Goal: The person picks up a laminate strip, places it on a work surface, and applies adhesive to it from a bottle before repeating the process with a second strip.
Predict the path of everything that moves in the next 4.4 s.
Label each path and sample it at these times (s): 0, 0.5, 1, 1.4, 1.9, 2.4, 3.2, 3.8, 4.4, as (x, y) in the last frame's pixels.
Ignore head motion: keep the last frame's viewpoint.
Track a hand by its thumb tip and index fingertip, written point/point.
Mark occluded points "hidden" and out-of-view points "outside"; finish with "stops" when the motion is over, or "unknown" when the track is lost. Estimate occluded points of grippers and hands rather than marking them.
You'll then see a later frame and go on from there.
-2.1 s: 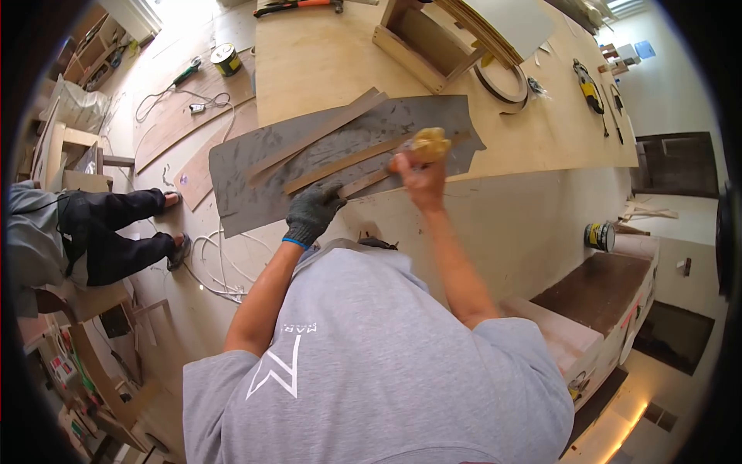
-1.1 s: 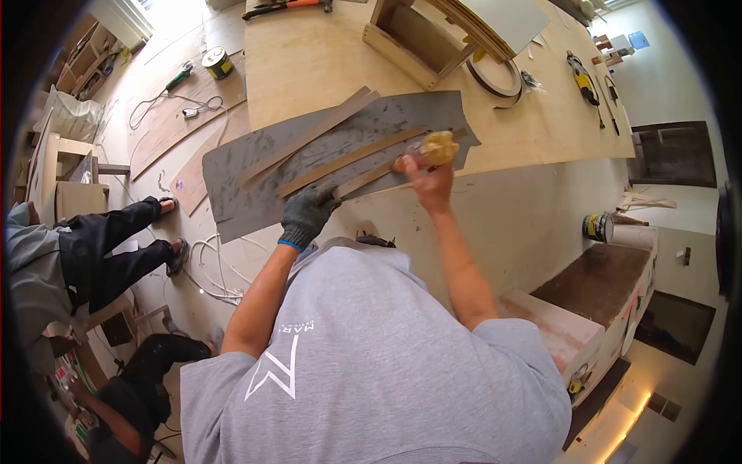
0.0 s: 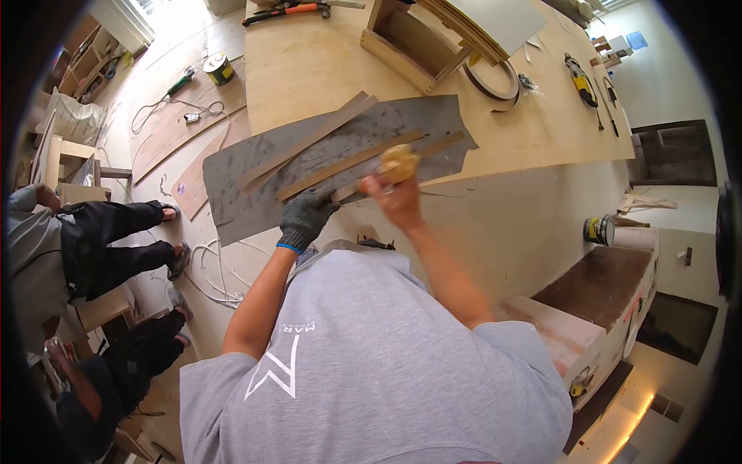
plastic bottle of amber adhesive: (392, 168) (391, 163) (370, 166) (366, 167) (392, 159) (379, 164) (396, 152) (359, 177) (361, 173)
brown laminate strip: (405, 162) (402, 162) (400, 163) (399, 162) (397, 165) (401, 160) (397, 163) (393, 165) (388, 165)
left hand: (337, 207)/(331, 191) (337, 207)/(332, 192) (337, 207)/(332, 192) (338, 207)/(332, 192) (336, 207)/(331, 192) (338, 208)/(333, 193) (337, 208)/(332, 194) (320, 220)/(315, 205) (287, 240)/(283, 229)
right hand: (369, 178)/(383, 165) (373, 169)/(383, 163) (352, 175)/(366, 159) (350, 175)/(362, 164) (365, 172)/(382, 157) (359, 176)/(372, 164) (366, 166)/(379, 155) (342, 192)/(353, 179) (337, 192)/(350, 177)

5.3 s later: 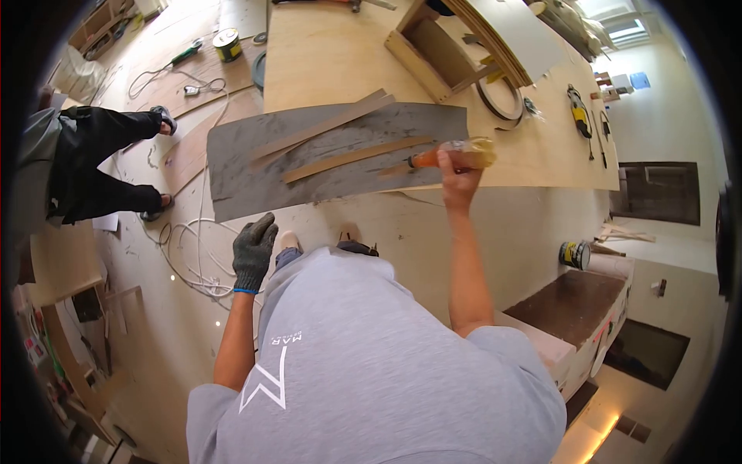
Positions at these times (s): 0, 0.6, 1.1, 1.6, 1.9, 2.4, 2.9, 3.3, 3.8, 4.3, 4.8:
plastic bottle of amber adhesive: (456, 155) (414, 162) (431, 162) (438, 163) (445, 159) (456, 152) (458, 174) (460, 167) (452, 163) (407, 173) (415, 156)
left hand: (274, 228)/(270, 215) (277, 228)/(274, 215) (275, 230)/(272, 218) (275, 230)/(271, 218) (276, 231)/(272, 217) (277, 228)/(273, 215) (350, 186)/(348, 167) (361, 193)/(359, 169) (354, 195)/(355, 172) (316, 208)/(309, 189) (295, 214)/(287, 197)
right hand: (438, 156)/(454, 148) (394, 165)/(405, 157) (408, 168)/(420, 161) (415, 167)/(427, 160) (426, 158)/(442, 151) (438, 150)/(448, 149) (444, 171)/(455, 167) (442, 168)/(453, 160) (433, 164)/(454, 157) (383, 179)/(408, 163) (399, 157)/(404, 152)

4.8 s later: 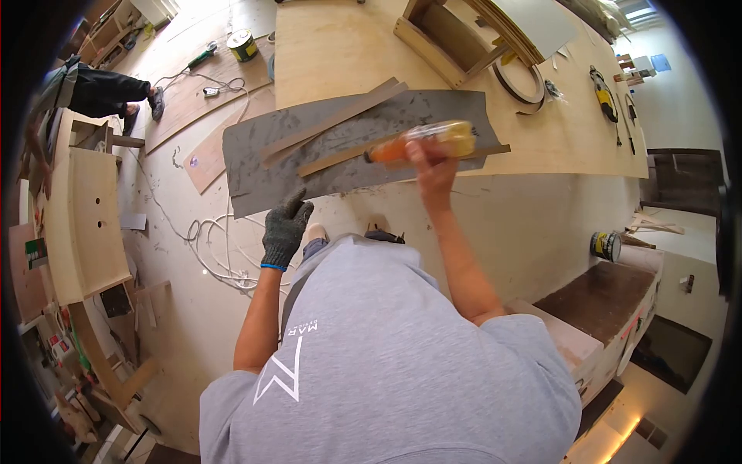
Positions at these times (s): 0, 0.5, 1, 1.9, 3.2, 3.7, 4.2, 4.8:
plastic bottle of amber adhesive: (425, 143) (455, 150) (414, 163) (415, 152) (415, 166) (420, 139) (440, 174) (409, 182)
left hand: (310, 207)/(303, 191) (311, 208)/(304, 192) (301, 212)/(294, 199) (318, 203)/(311, 188) (304, 214)/(298, 202) (317, 214)/(312, 201) (333, 216)/(330, 204) (358, 210)/(365, 200)
right hand: (408, 145)/(414, 140) (432, 155)/(444, 149) (390, 174)/(412, 153) (391, 163)/(402, 151) (391, 176)/(398, 170) (402, 144)/(411, 133) (417, 180)/(433, 164) (386, 194)/(403, 170)

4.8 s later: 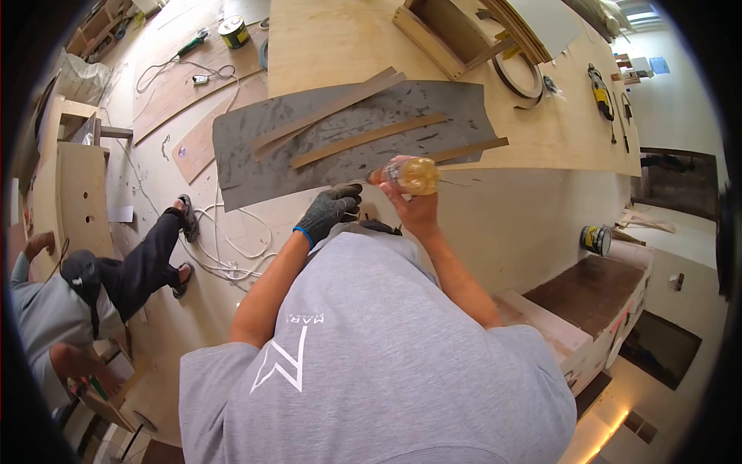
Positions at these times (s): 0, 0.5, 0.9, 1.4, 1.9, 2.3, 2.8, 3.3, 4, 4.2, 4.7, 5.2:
plastic bottle of amber adhesive: (408, 175) (418, 171) (420, 174) (436, 168) (439, 149) (415, 154) (456, 141) (429, 147) (467, 139) (455, 144) (465, 131) (487, 151)
left hand: (354, 202)/(360, 191) (340, 201)/(345, 190) (311, 200)/(314, 192) (303, 204)/(304, 196) (308, 204)/(312, 196) (344, 200)/(349, 188) (314, 215)/(315, 205) (303, 215)/(303, 205) (298, 222)/(300, 213) (302, 222)/(302, 212) (292, 226)/(292, 216) (295, 219)/(296, 209)
right hand: (383, 187)/(402, 163) (390, 183)/(407, 160) (392, 184)/(407, 164) (405, 177)/(420, 160) (415, 154)/(417, 151) (392, 163)/(396, 160) (442, 139)/(447, 134) (406, 152)/(407, 156) (446, 139)/(453, 138) (432, 145)/(439, 145) (447, 131)/(454, 127) (470, 149)/(486, 144)

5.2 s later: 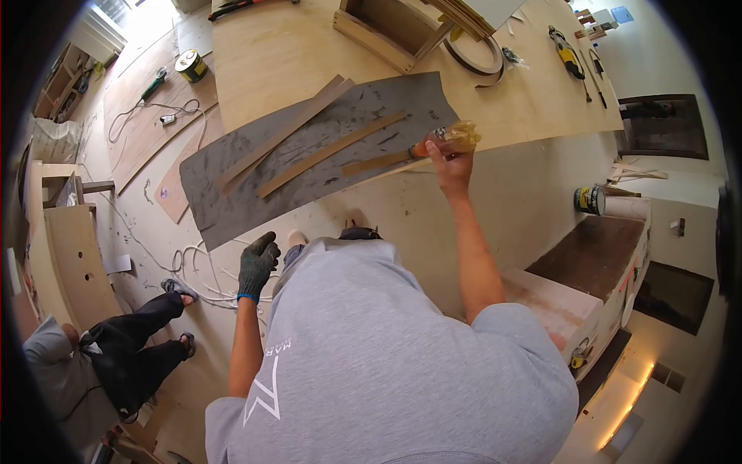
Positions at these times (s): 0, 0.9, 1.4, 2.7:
plastic bottle of amber adhesive: (448, 142) (416, 151) (434, 136) (520, 208)
brown laminate strip: (409, 155) (412, 154) (407, 154) (429, 152)
left hand: (274, 245)/(274, 235) (273, 247)/(272, 237) (271, 251)/(270, 241) (342, 144)/(360, 104)
right hand: (430, 143)/(446, 133) (394, 161)/(400, 153) (413, 139)/(420, 134) (538, 213)/(528, 208)

